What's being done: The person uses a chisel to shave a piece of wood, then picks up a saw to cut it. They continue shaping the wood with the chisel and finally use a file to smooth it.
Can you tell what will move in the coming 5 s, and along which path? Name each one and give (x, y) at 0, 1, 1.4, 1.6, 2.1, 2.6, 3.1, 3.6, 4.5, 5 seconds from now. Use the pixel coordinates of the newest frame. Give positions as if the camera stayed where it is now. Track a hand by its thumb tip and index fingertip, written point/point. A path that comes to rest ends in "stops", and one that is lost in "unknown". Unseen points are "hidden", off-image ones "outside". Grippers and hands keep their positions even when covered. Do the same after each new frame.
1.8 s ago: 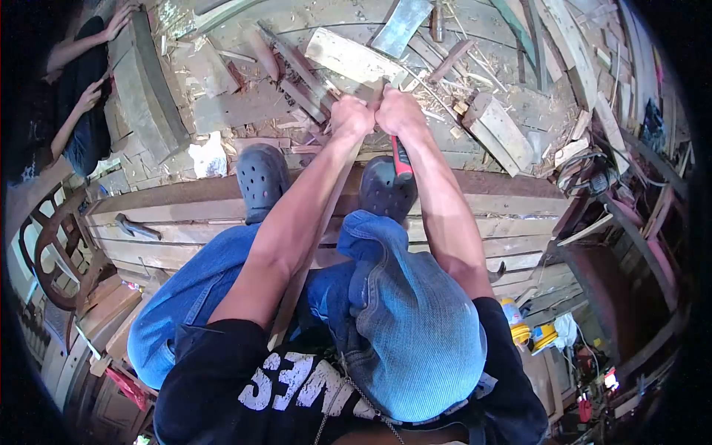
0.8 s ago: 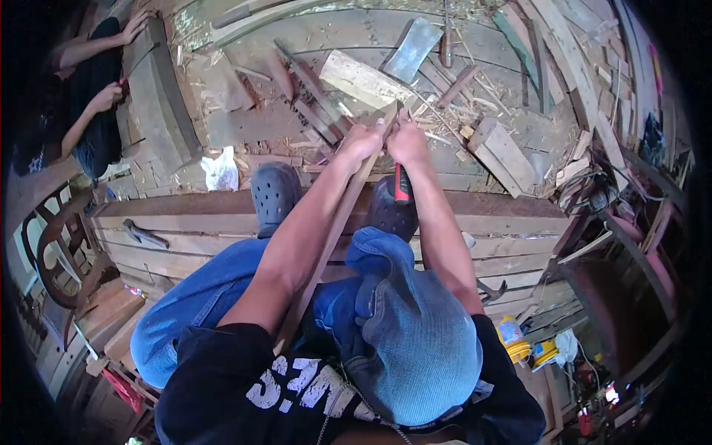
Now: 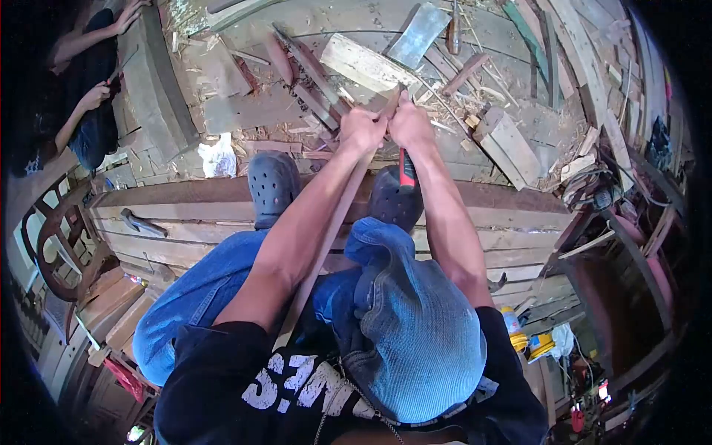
red and black handled carving knife: (405, 148) (402, 164) (404, 158) (406, 164) (404, 153) (412, 161) (405, 154) (401, 154) (407, 162) (402, 151)
right hand: (391, 113)/(406, 102) (394, 123)/(408, 110) (400, 122)/(412, 108) (405, 129)/(413, 118) (395, 116)/(407, 102) (403, 127)/(410, 108) (394, 110)/(403, 108) (397, 107)/(402, 109) (397, 125)/(404, 107) (394, 110)/(408, 102)

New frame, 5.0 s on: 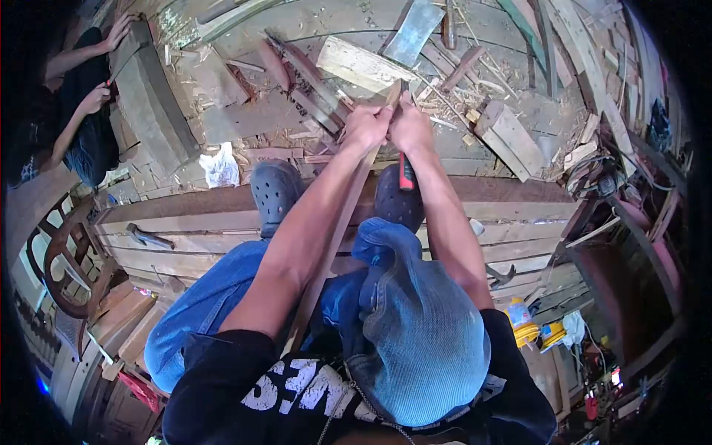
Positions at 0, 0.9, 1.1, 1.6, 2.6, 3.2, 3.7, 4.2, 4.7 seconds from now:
red and black handled carving knife: (405, 150) (407, 149) (409, 148) (409, 161) (411, 157) (406, 148) (412, 163) (420, 150) (421, 159)
right hand: (394, 110)/(407, 101) (395, 111)/(408, 96) (397, 112)/(409, 97) (395, 127)/(405, 104) (393, 119)/(405, 99) (396, 108)/(402, 91) (394, 124)/(398, 114) (404, 112)/(410, 97) (403, 118)/(405, 99)

